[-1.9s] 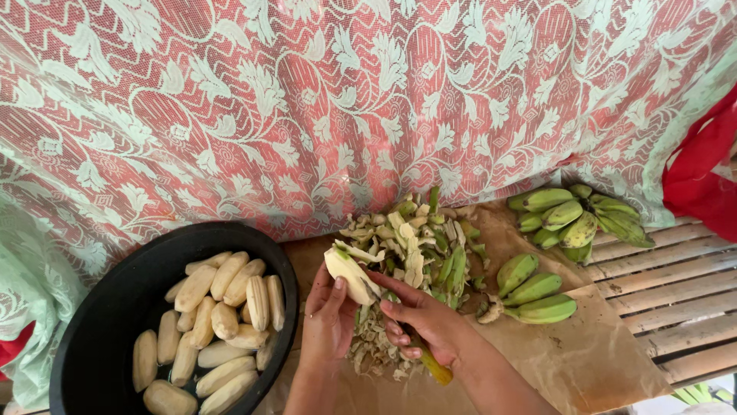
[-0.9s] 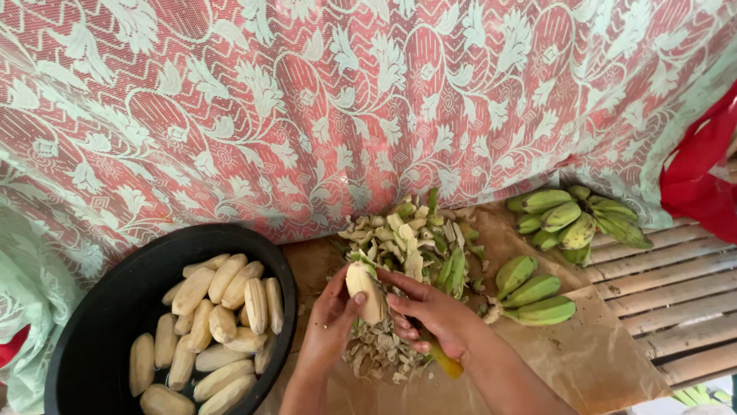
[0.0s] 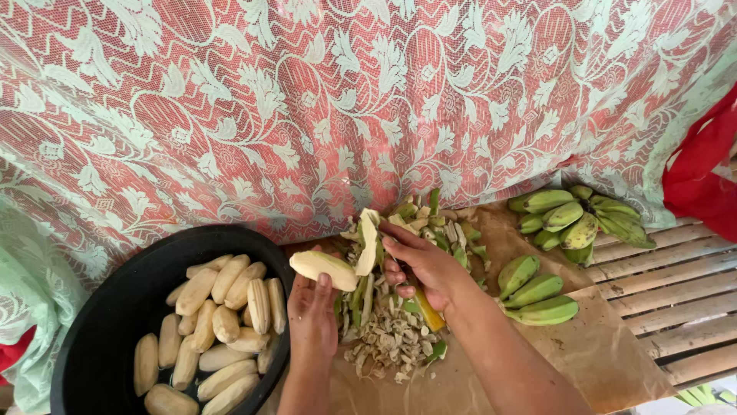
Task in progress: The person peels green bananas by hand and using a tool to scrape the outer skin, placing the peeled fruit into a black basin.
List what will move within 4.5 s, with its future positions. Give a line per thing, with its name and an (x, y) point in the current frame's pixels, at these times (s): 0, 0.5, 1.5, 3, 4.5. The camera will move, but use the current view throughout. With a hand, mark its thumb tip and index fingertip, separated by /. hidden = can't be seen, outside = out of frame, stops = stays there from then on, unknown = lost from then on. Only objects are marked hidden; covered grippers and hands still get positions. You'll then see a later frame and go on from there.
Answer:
peeled banana: (324, 270) (326, 267) (320, 258) (357, 166) (359, 278)
yellow-handled knife: (417, 293) (407, 292) (403, 310) hidden (389, 280)
left hand: (327, 274)/(318, 252) (317, 271)/(316, 247) (335, 264)/(303, 235) (350, 193)/(336, 158) (347, 274)/(352, 255)
right hand: (386, 242)/(375, 226) (373, 261)/(369, 250) (359, 274)/(365, 240) (341, 270)/(337, 250) (372, 287)/(363, 244)

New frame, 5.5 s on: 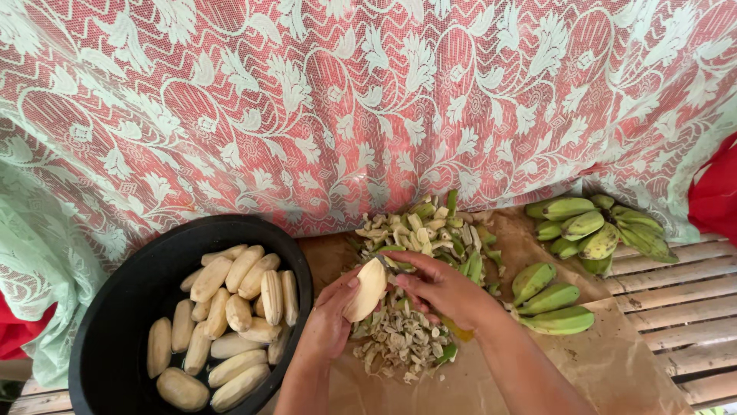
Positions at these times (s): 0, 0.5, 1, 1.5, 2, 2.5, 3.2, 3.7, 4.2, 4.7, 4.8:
peeled banana: (366, 289) (366, 283) (366, 293) (368, 294) (367, 296) (366, 299) (368, 297) (365, 291) (370, 298) (375, 308) (374, 308)
yellow-handled knife: (425, 299) (403, 303) (404, 309) (413, 296) (419, 277) (416, 289) (419, 291) (412, 295) (407, 313) (420, 299) (421, 296)
left hand: (356, 280)/(377, 268) (347, 274)/(369, 263) (348, 282)/(370, 275) (352, 283)/(373, 276) (352, 285)/(375, 276) (345, 291)/(369, 284) (349, 286)/(373, 279) (345, 282)/(364, 272) (353, 289)/(371, 277) (360, 297)/(377, 285) (360, 298)/(378, 285)
right hand: (398, 280)/(383, 253) (385, 312)/(387, 255) (386, 319)/(385, 259) (396, 298)/(387, 259) (397, 284)/(392, 248) (392, 303)/(394, 253) (396, 292)/(393, 245) (390, 312)/(391, 259) (392, 319)/(391, 262) (398, 304)/(388, 266) (400, 299)/(389, 264)

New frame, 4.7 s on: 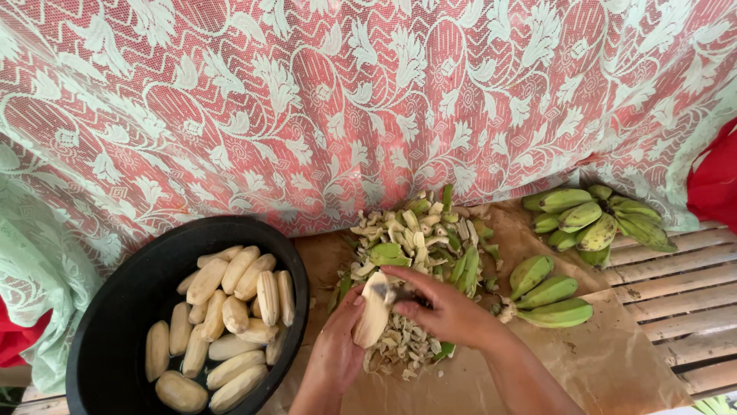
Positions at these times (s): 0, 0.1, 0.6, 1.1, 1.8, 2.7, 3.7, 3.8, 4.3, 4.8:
peeled banana: (372, 309) (372, 309) (363, 301) (369, 311) (369, 307) (370, 313) (369, 299) (367, 295) (366, 293) (373, 302)
yellow-handled knife: (417, 300) (418, 297) (396, 317) (421, 295) (437, 313) (434, 321) (416, 300) (411, 314) (404, 335) (414, 312)
left hand: (357, 298)/(374, 286) (356, 299)/(375, 285) (347, 288)/(364, 277) (355, 291)/(376, 281) (352, 291)/(370, 279) (357, 294)/(376, 282) (352, 287)/(366, 272) (347, 287)/(367, 274) (348, 284)/(364, 275) (356, 290)/(374, 276)
right hand: (394, 305)/(383, 266) (396, 300)/(385, 265) (377, 326)/(380, 265) (398, 308)/(389, 272) (409, 296)/(394, 267) (403, 301)/(387, 274) (396, 309)/(406, 257) (392, 327)/(399, 269) (389, 350)/(392, 286) (394, 326)/(397, 266)

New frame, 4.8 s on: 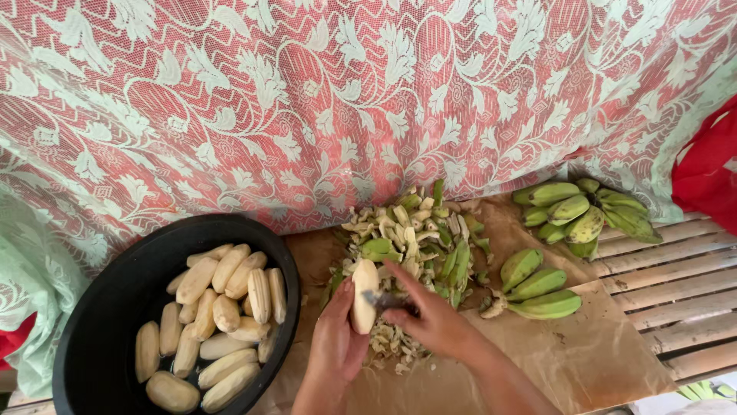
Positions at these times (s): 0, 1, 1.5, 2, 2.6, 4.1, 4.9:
peeled banana: (364, 296) (367, 299) (368, 308) (364, 317) (357, 298) (367, 297) (368, 307)
yellow-handled knife: (404, 305) (398, 324) (427, 309) (432, 333) (423, 317) (395, 328) (398, 335)
left hand: (346, 285)/(364, 271) (350, 287)/(369, 275) (357, 293)/(382, 290) (358, 296)/(382, 300) (336, 277)/(372, 281) (351, 284)/(374, 281) (352, 290)/(380, 293)
right hand: (385, 320)/(387, 260) (381, 330)/(387, 267) (403, 290)/(401, 260) (403, 301)/(385, 291) (400, 287)/(388, 268) (382, 344)/(386, 273) (384, 342)/(392, 272)

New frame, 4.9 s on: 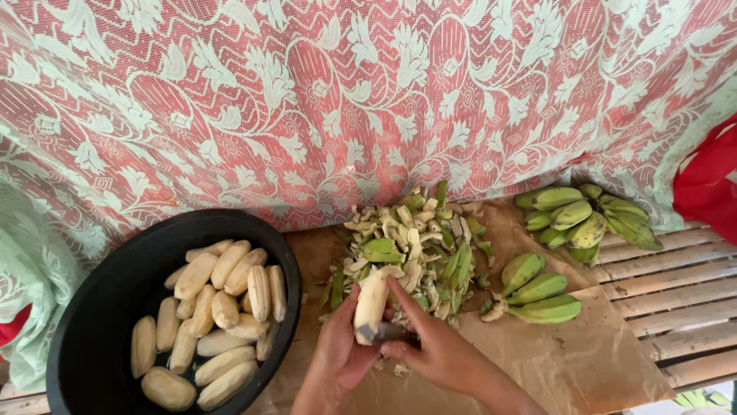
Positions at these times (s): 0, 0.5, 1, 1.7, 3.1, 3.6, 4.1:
yellow-handled knife: (401, 335) (413, 306) (409, 314) (434, 312) (410, 302) (400, 322) (413, 297)
right hand: (387, 343)/(396, 272) (395, 326)/(408, 259) (394, 325)/(401, 260) (407, 283)/(394, 264) (392, 311)/(387, 273) (386, 329)/(388, 270) (396, 303)/(390, 264)

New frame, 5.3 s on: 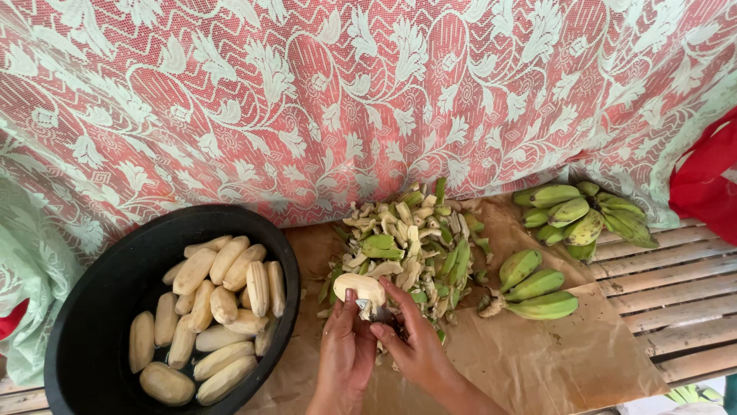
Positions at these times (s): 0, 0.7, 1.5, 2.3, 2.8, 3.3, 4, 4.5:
peeled banana: (359, 289) (352, 291) (372, 309) (366, 305) (255, 259) (231, 255) stops
yellow-handled knife: (394, 320) (414, 348) (407, 306) (401, 329) (455, 276) (568, 299) (574, 285) (556, 282)
single green banana: (519, 267) (519, 267) (519, 267) (519, 267) (519, 267) (519, 267) (522, 265) (379, 198)
small bunch of green bananas: (539, 295) (539, 295) (539, 295) (539, 295) (539, 295) (539, 295) (545, 287) (510, 294)
left hand: (346, 295)/(359, 284) (335, 286)/(357, 271) (359, 297)/(369, 277) (354, 296)/(374, 283) (235, 262)/(243, 246) (432, 278)/(439, 264) (526, 289)/(524, 245) (380, 196)/(362, 184)
right hand: (374, 328)/(383, 280) (395, 313)/(379, 295) (391, 324)/(395, 264) (384, 336)/(388, 277) (443, 285)/(446, 254) (558, 319)/(566, 283) (545, 304)/(559, 255) (529, 282)/(538, 279)

